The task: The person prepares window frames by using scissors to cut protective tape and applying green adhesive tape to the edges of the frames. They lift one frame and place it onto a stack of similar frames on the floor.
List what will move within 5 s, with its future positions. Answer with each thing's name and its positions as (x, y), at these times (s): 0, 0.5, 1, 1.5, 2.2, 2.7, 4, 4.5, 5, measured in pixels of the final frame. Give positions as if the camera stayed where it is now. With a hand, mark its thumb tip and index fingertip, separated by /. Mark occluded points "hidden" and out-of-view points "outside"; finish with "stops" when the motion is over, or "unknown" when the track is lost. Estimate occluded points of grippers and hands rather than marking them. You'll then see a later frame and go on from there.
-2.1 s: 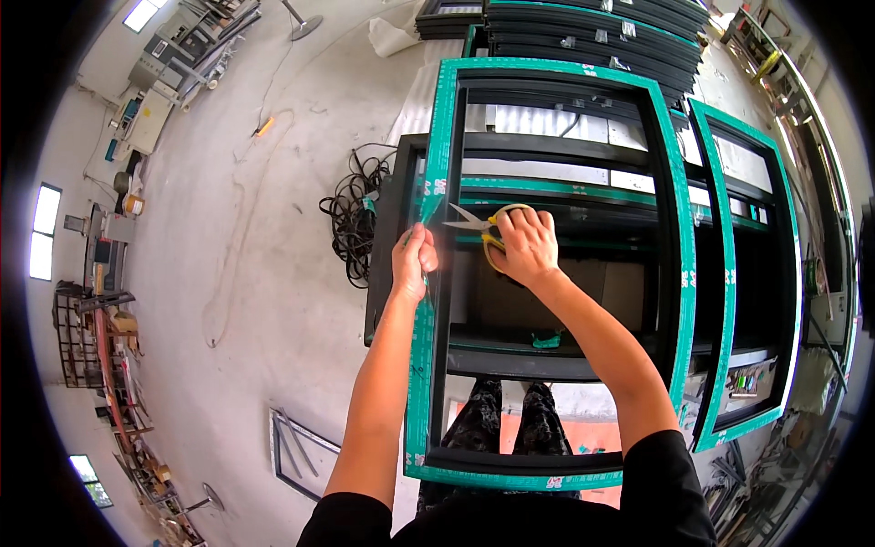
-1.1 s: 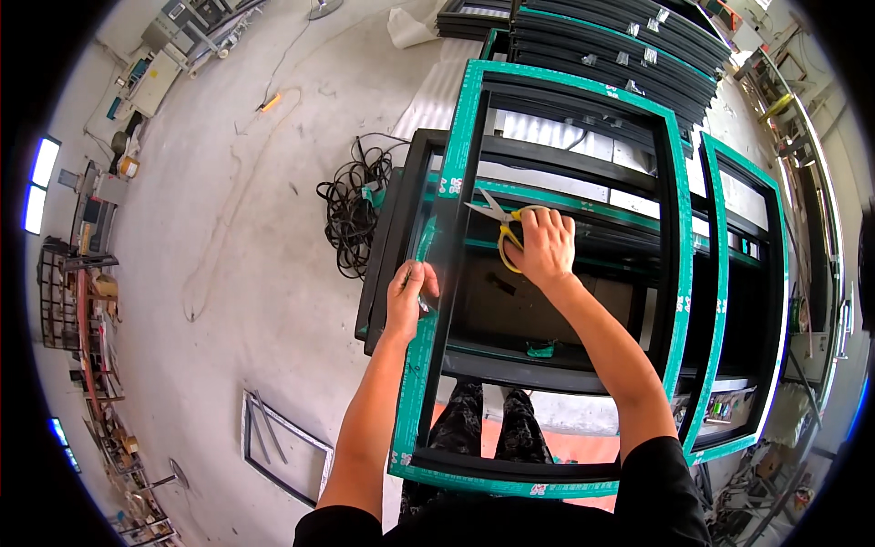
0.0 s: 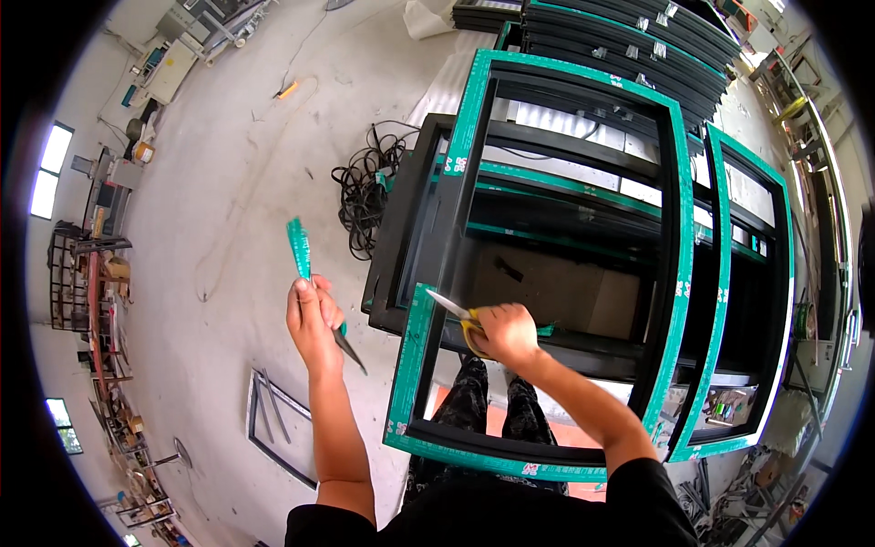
yellow-handled scissors: (466, 316) (531, 381) (596, 377) (574, 438) (637, 504) (654, 495) (724, 414) (737, 395) (737, 395)
strip of green protective tape: (306, 273) (511, 336) (558, 379) (569, 420) (668, 506) (713, 455) (722, 405) (740, 404) (772, 440)
left hand: (295, 284)/(320, 291) (501, 342)/(493, 342) (552, 383)/(546, 386) (579, 425)/(560, 421) (665, 510)/(676, 501) (716, 461)/(710, 455) (726, 406)/(717, 407) (743, 403)/(741, 398) (783, 419)/(784, 416)
right hand: (473, 331)/(484, 323) (539, 401)/(550, 392) (606, 410)/(612, 410) (577, 472)/(586, 470) (638, 524)/(641, 525) (659, 504)/(654, 511) (729, 427)/(724, 432) (708, 448)/(705, 447) (785, 432)/(777, 421)

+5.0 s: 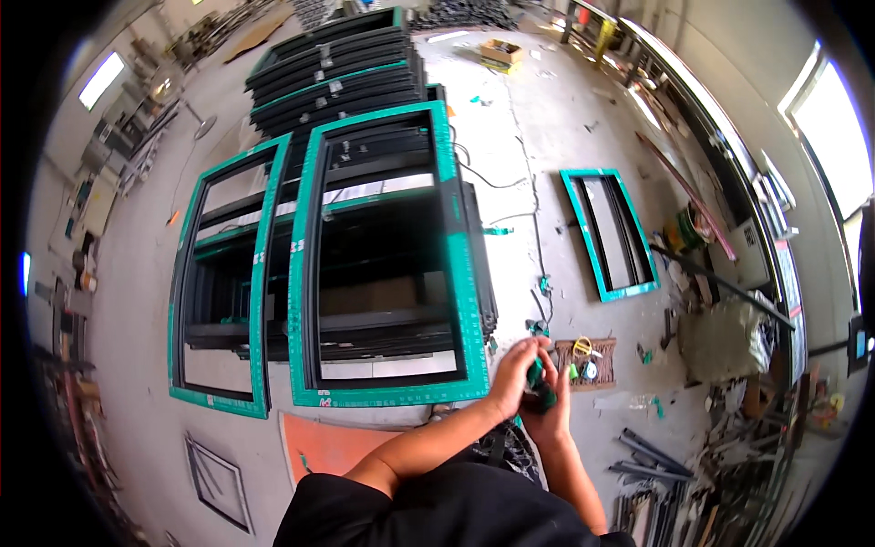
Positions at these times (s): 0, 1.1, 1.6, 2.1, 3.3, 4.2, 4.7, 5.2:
strip of green protective tape: (539, 386) hidden (701, 465) (695, 397) hidden hidden hidden hidden
left hand: (535, 348)/(546, 344) (438, 283)/(497, 272) (432, 313)/(452, 317) (458, 370)/(460, 371) (488, 254)/(475, 225) (494, 396)/(491, 355) (506, 331)/(493, 295) (484, 283)/(475, 251)
right hand: (573, 368)/(542, 355) (452, 371)/(477, 330) (746, 474)/(751, 403) (714, 388)/(727, 374) (512, 433)/(515, 431) (503, 420)/(505, 418) (501, 419)/(504, 417) (518, 461)/(521, 462)

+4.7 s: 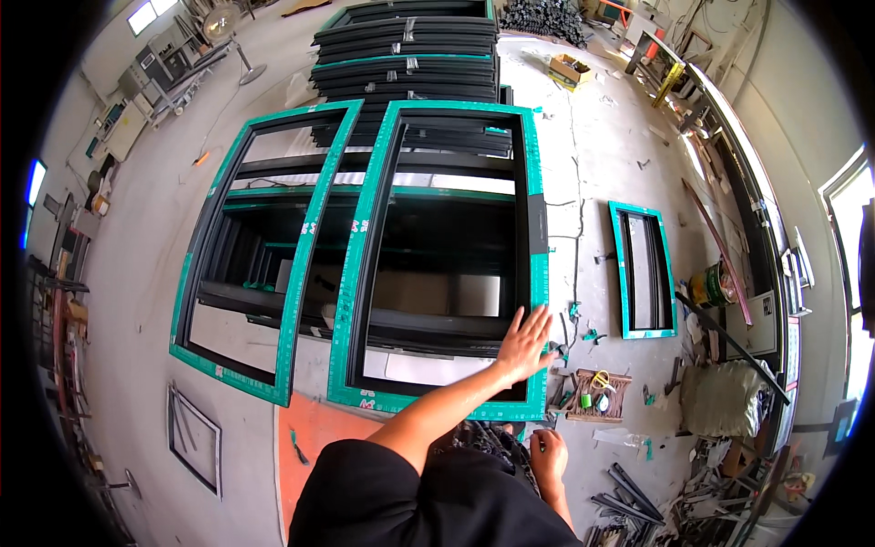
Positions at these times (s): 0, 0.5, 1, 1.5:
left hand: (556, 354)/(551, 316) (541, 302)/(540, 268) (535, 299)/(536, 268) (537, 375)/(525, 347)
right hand: (534, 437)/(536, 436) (532, 477)/(533, 479) (479, 522)/(475, 523) (535, 521)/(534, 519)

